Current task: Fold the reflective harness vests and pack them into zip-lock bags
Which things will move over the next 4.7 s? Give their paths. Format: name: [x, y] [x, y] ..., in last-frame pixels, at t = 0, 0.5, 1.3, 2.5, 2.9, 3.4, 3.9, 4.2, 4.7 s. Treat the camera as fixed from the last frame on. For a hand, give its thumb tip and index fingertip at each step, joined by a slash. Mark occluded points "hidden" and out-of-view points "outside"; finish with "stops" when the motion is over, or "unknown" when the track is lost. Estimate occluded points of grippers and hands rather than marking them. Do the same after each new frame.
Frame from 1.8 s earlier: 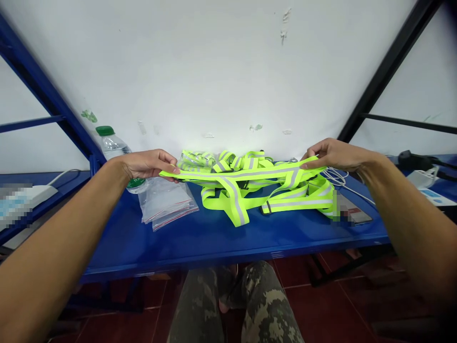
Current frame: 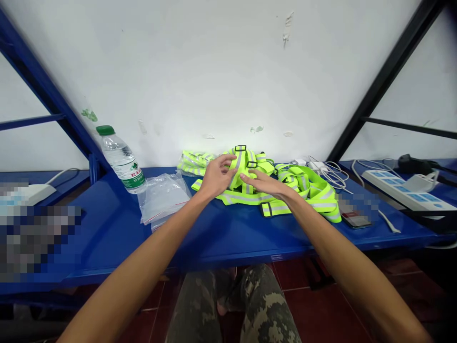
neon yellow reflective harness vest: [239, 181] [244, 175] [235, 170] [238, 142] [238, 180] [245, 190] [244, 192] [241, 192] [239, 190]
left hand: [238, 170]/[237, 160] [245, 187]/[239, 165] [235, 141]/[224, 162] [177, 124]/[175, 115] [193, 189]/[191, 179] [255, 223]/[251, 203] [271, 229]/[264, 211] [268, 214]/[267, 209] [252, 199]/[255, 220]
right hand: [239, 182]/[243, 175] [243, 149]/[248, 148] [247, 158]/[246, 141] [290, 117]/[296, 113] [291, 174]/[295, 176] [283, 204]/[282, 198] [284, 207]/[278, 202] [264, 218]/[259, 195] [259, 218]/[247, 202]

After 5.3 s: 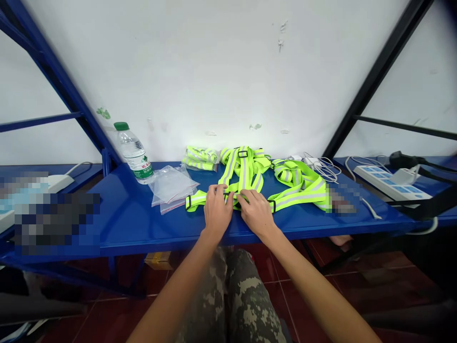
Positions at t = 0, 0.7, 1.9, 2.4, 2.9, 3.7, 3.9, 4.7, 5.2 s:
neon yellow reflective harness vest: [237, 181] [237, 181] [236, 176] [236, 179] [234, 179] [230, 186] [230, 188] [232, 186] [232, 196]
left hand: [232, 192]/[229, 187] [220, 203]/[215, 213] [232, 200]/[243, 182] [235, 208]/[245, 199] [228, 209]/[240, 195] [242, 215]/[242, 204] [237, 216]/[241, 211] [237, 218]/[239, 206] [230, 234]/[241, 221]
right hand: [243, 200]/[236, 197] [234, 202]/[235, 199] [236, 208]/[233, 205] [247, 196]/[248, 187] [242, 168]/[256, 160] [228, 168]/[225, 174] [229, 174]/[231, 182] [242, 223]/[234, 213] [247, 236]/[237, 226]

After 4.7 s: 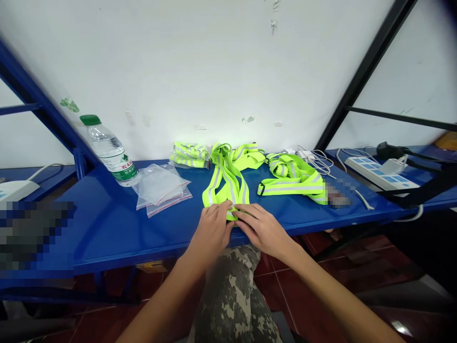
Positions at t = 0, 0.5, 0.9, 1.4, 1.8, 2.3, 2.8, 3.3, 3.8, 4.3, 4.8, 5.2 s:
neon yellow reflective harness vest: [226, 186] [227, 197] [226, 194] [227, 194] [224, 193] [224, 193] [227, 192] [227, 195] [227, 198] [228, 197] [225, 187] [224, 189]
left hand: [233, 221]/[235, 208] [227, 239]/[238, 224] [229, 206]/[226, 194] [225, 202]/[226, 197] [224, 200]/[223, 198] [221, 201]/[224, 196] [220, 196]/[218, 200] [221, 187]/[221, 199] [217, 194]/[219, 189] [220, 196]/[221, 191] [223, 192]/[218, 193] [219, 180]/[219, 187]
right hand: [239, 225]/[230, 215] [246, 240]/[234, 229] [237, 214]/[230, 204] [235, 211]/[235, 209] [236, 207]/[229, 194] [226, 230]/[220, 207] [233, 222]/[228, 211] [232, 198]/[239, 207] [235, 193]/[235, 192] [232, 226]/[229, 206] [232, 201]/[232, 203] [229, 179]/[231, 190]

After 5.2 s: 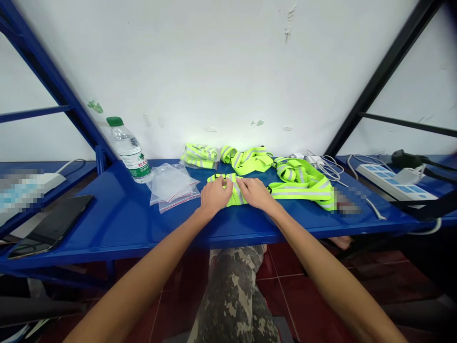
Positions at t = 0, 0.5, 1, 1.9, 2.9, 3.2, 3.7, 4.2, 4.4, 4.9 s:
neon yellow reflective harness vest: [231, 190] [236, 194] [235, 191] [231, 188] [232, 188] [230, 189] [212, 189] [226, 189] [232, 187] [233, 186]
clear zip-lock bag: [172, 183] [172, 183] [172, 183] [172, 183] [172, 183] [172, 183] [162, 180] [207, 173] [209, 172] [205, 163]
left hand: [227, 181]/[227, 187] [229, 183]/[229, 184] [231, 183]/[231, 183] [220, 174]/[222, 173] [220, 170]/[220, 166] [215, 169]/[213, 162] [184, 192]/[191, 168] [208, 177]/[216, 163] [215, 175]/[218, 164] [219, 172]/[220, 162]
right hand: [236, 180]/[238, 191] [236, 211]/[237, 197] [239, 202]/[237, 197] [224, 188]/[228, 184] [223, 195]/[226, 175] [222, 193]/[222, 180] [206, 194]/[209, 182] [225, 191]/[222, 181] [230, 191]/[227, 181] [225, 191]/[225, 180]

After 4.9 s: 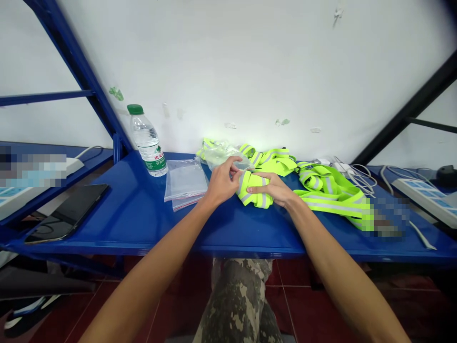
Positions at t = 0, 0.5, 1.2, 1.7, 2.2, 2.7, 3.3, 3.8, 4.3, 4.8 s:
neon yellow reflective harness vest: [254, 190] [249, 187] [253, 182] [255, 179] [259, 175] [257, 173] [255, 176] [256, 178] [251, 178] [245, 177]
clear zip-lock bag: [226, 160] [225, 159] [230, 154] [238, 156] [238, 155] [231, 152] [232, 157] [237, 161] [237, 161] [239, 165]
left hand: [240, 173]/[243, 161] [237, 171]/[241, 160] [240, 174]/[245, 164] [236, 172]/[242, 163] [242, 179]/[246, 169] [236, 180]/[240, 165] [244, 187]/[241, 165] [252, 191]/[248, 171] [259, 192]/[257, 180] [242, 181]/[242, 180]
right hand: [247, 194]/[245, 181] [243, 191]/[241, 175] [246, 186]/[255, 169] [252, 181]/[259, 170] [257, 170]/[259, 166] [257, 169]/[255, 165] [257, 172]/[259, 167] [257, 170]/[268, 167] unknown

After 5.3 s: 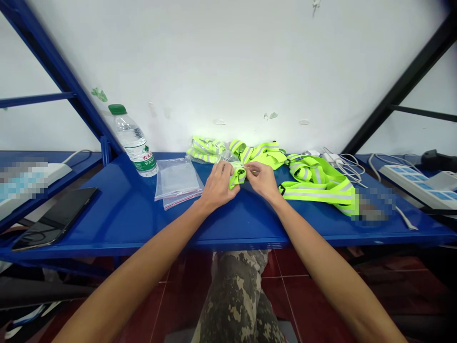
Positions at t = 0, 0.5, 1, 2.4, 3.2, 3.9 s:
neon yellow reflective harness vest: [235, 172] [233, 171] [227, 166] [225, 159] [234, 165] [234, 166]
clear zip-lock bag: [228, 160] [230, 164] [227, 164] [225, 162] [234, 168] [235, 169]
left hand: [236, 184]/[234, 177] [230, 180]/[230, 166] [222, 177]/[224, 167] [219, 177]/[224, 174] [228, 185]/[235, 176] [228, 188]/[232, 192]
right hand: [243, 171]/[242, 168] [241, 179]/[239, 167] [236, 180]/[236, 174] [241, 180]/[238, 179] [256, 185]/[249, 186] [256, 188]/[248, 189]

